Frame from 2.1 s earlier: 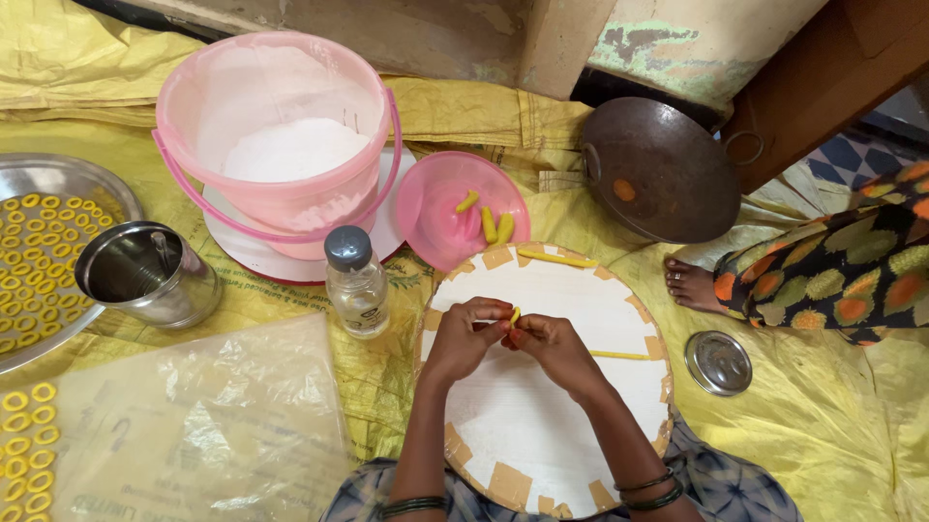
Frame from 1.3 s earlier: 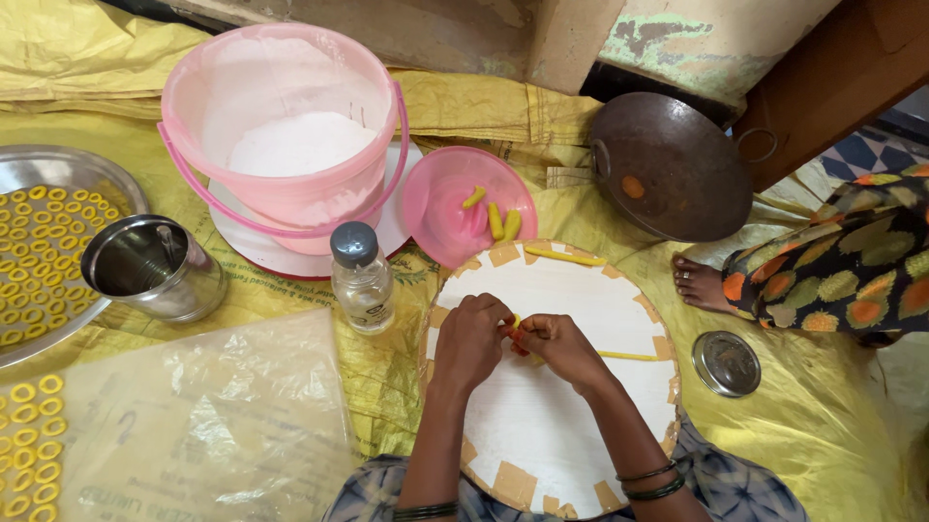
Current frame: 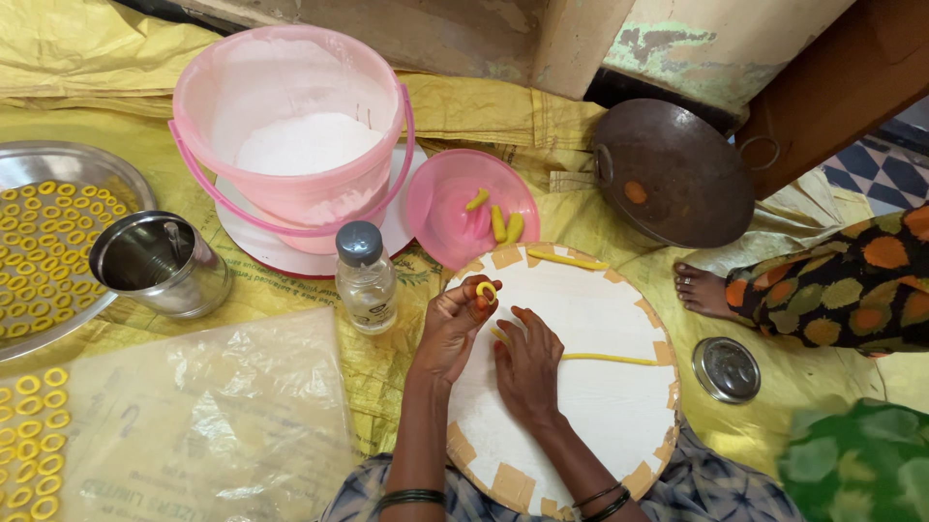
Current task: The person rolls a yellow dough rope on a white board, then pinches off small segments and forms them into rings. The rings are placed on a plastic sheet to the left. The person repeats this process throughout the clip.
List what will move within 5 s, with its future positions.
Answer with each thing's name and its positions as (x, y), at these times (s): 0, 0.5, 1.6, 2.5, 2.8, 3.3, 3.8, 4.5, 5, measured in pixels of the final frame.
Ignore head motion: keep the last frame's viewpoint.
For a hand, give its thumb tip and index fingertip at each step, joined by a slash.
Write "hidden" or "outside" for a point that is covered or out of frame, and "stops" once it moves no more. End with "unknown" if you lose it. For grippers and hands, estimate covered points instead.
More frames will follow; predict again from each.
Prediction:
yellow dough ring: (485, 291) (486, 284) (367, 330) hidden hidden (249, 456) stops
left hand: (488, 300)/(491, 290) (479, 288)/(486, 285) (371, 335)/(366, 327) (465, 305)/(471, 299) (471, 311)/(470, 300) (455, 328)/(433, 298) outside (432, 493)/(371, 439) (482, 408)/(462, 390)
right hand: (495, 338)/(495, 311) (494, 338)/(494, 314) (489, 340)/(491, 322) (492, 338)/(495, 315) (495, 338)/(497, 316) (497, 338)/(499, 315) (513, 374)/(510, 337) (643, 317)/(668, 272) (649, 307)/(623, 319)

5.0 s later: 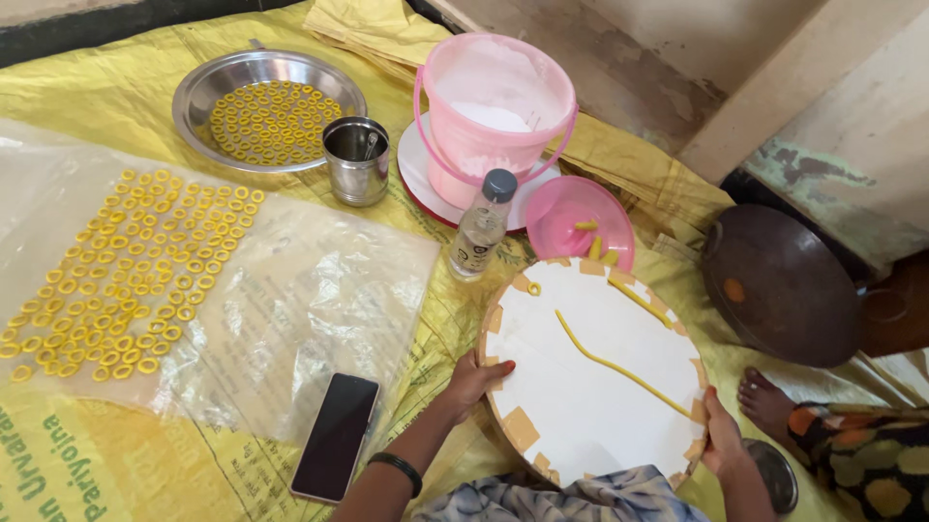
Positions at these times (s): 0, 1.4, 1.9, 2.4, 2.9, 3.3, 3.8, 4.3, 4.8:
round white board with taped edge: (592, 376) (426, 377) stops
long yellow dough rope: (618, 368) (618, 368) (618, 368) (618, 368) (618, 368) (618, 368) (462, 353) (458, 328) (460, 331)
left hand: (524, 357)/(511, 345) (330, 379)/(343, 377) (325, 373)/(345, 367) (200, 319)/(216, 306) (365, 305)/(362, 280) (364, 330)/(367, 310) (388, 317)/(395, 293) (402, 326)/(404, 333) (401, 298)/(417, 305)
right hand: (705, 364)/(674, 369) (563, 343)/(528, 350) (550, 346)/(526, 371) (544, 431)/(541, 444) (556, 368)/(554, 361) (400, 363)/(409, 337) (408, 340)/(413, 328) (429, 323)/(430, 320) (425, 327)/(425, 317)

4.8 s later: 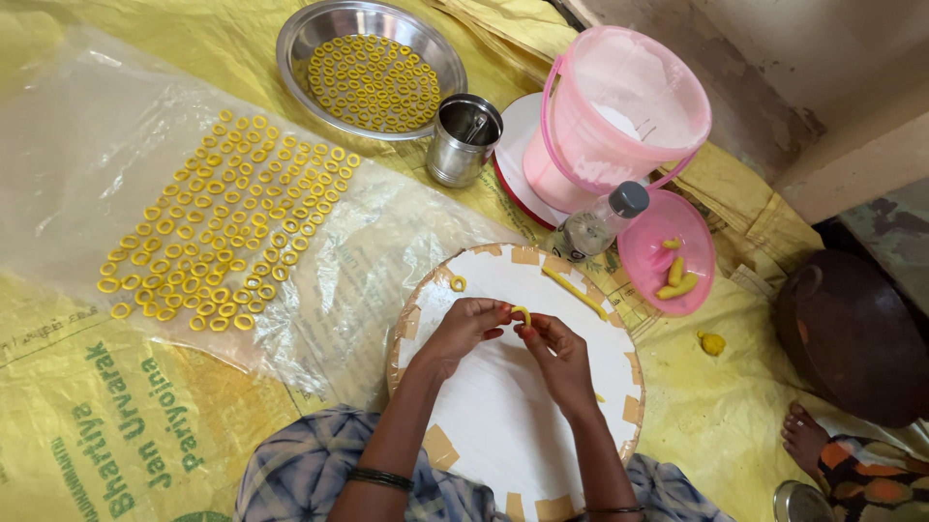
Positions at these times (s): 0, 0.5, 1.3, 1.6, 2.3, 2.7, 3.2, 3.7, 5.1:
long yellow dough rope: (537, 332) (536, 343) (540, 369) (539, 375) (544, 367) (537, 375) stops
yellow dough ring: hidden (521, 309) (526, 326) (525, 329) (520, 309) (514, 297) (509, 297) (506, 293) (501, 289)
left hand: (515, 300)/(525, 308) (520, 302)/(530, 305) (518, 334)/(524, 323) (511, 336)/(520, 333) (519, 319)/(516, 310) (515, 292)/(523, 291) (505, 287)/(516, 289) (502, 288)/(510, 287) (510, 293)/(511, 282)
right hand: (525, 330)/(520, 318) (522, 330)/(514, 322) (527, 341)/(516, 346) (528, 342)/(516, 348) (546, 332)/(537, 333) (525, 341)/(523, 329) stops

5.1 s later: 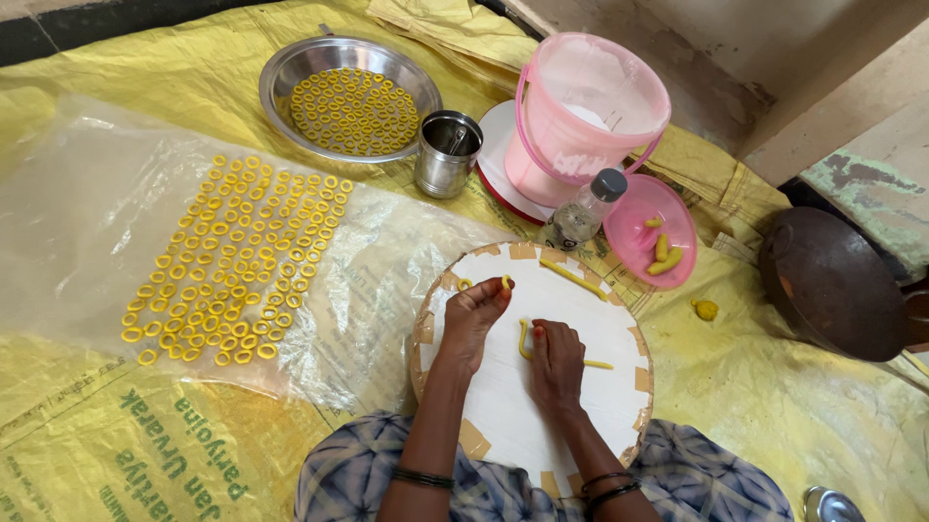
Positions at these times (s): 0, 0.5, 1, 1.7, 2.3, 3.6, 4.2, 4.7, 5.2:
long yellow dough rope: (549, 360) (539, 358) (539, 358) (539, 358) (550, 352) (566, 336) (571, 334) (559, 335) (532, 314)
yellow dough ring: (507, 283) (525, 309) (527, 289) (478, 267) stops
left hand: (515, 285)/(515, 276) (530, 307)/(521, 304) (469, 275)/(468, 272) (446, 271)/(448, 266) (482, 285)/(483, 279) (534, 329)/(536, 320) (532, 324)/(539, 314) (541, 318)/(546, 316) (526, 300)/(534, 293)
right hand: (538, 324)/(533, 320) (545, 301)/(526, 294) (533, 277)/(525, 274) (502, 269)/(503, 263) (532, 350)/(537, 343) (568, 316)/(556, 323) (573, 315)/(560, 322) (569, 308)/(549, 315) (534, 322)/(525, 322)

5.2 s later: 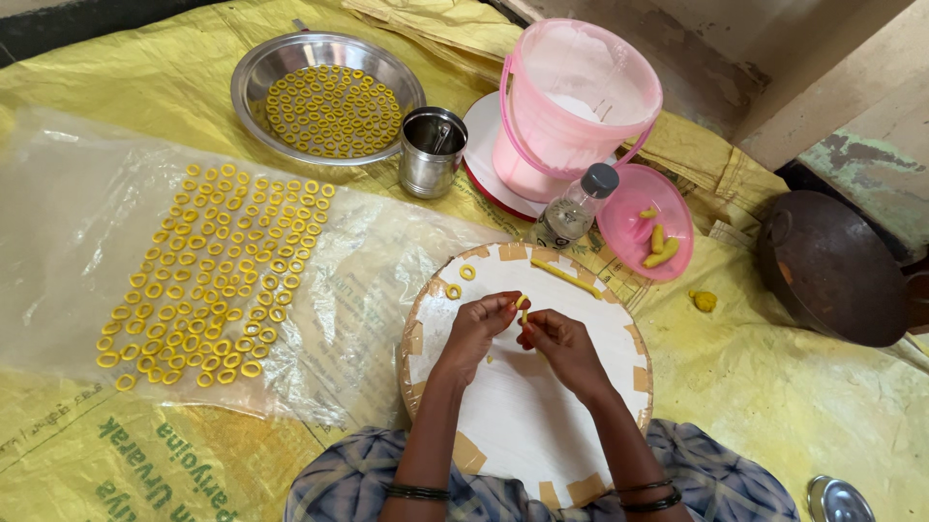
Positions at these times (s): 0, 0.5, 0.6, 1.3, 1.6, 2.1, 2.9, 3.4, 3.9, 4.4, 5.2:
long yellow dough rope: (524, 319) (541, 346) (542, 347) (549, 358) (564, 360) (532, 388) stops
yellow dough ring: (521, 303) (533, 316) (532, 317) (524, 328) (524, 312) (501, 289) (484, 281) (486, 287) (489, 286) (490, 290) (516, 298)
left hand: (518, 304)/(526, 296) (528, 326)/(533, 313) (526, 330)/(531, 315) (521, 339)/(519, 331) (525, 322)/(521, 316) (498, 291)/(506, 286) (477, 281)/(484, 280) (483, 284)/(484, 291) (490, 292)/(485, 297) (474, 283)/(482, 295) (499, 287)/(512, 289)
right hand: (527, 326)/(519, 326) (538, 329)/(526, 338) (539, 332)/(528, 338) (534, 339)/(528, 346) (554, 327)/(546, 333) (532, 349)/(536, 343) (525, 348)/(526, 343) (522, 348)/(523, 343) (524, 347)/(523, 341) (526, 344)/(526, 338) (511, 318)/(515, 283)

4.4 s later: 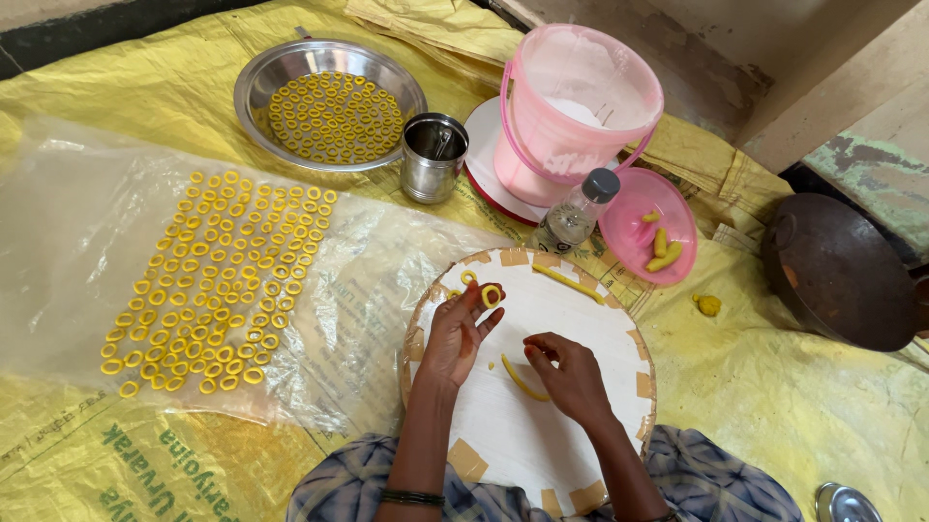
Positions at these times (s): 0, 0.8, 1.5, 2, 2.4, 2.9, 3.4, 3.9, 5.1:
long yellow dough rope: (536, 396) (536, 396) (536, 396) (536, 396) (536, 396) (536, 396) (530, 388) (554, 330) (538, 342)
yellow dough ring: (491, 296) (517, 304) (501, 281) (478, 264) stops
left hand: (475, 289)/(483, 301) (500, 293)/(513, 295) (431, 277)/(433, 270) (434, 282)/(436, 274) (437, 282)/(438, 274) (436, 278)/(437, 271) (463, 281)/(466, 280) (527, 324)/(537, 338) (523, 314)/(528, 304)
right hand: (528, 350)/(528, 344) (512, 324)/(516, 289) (495, 292)/(492, 268) (492, 281)/(477, 254) (494, 305)/(493, 281) (493, 309)/(490, 298) (527, 392)/(532, 382) (558, 332)/(553, 335) (530, 328)/(522, 331)

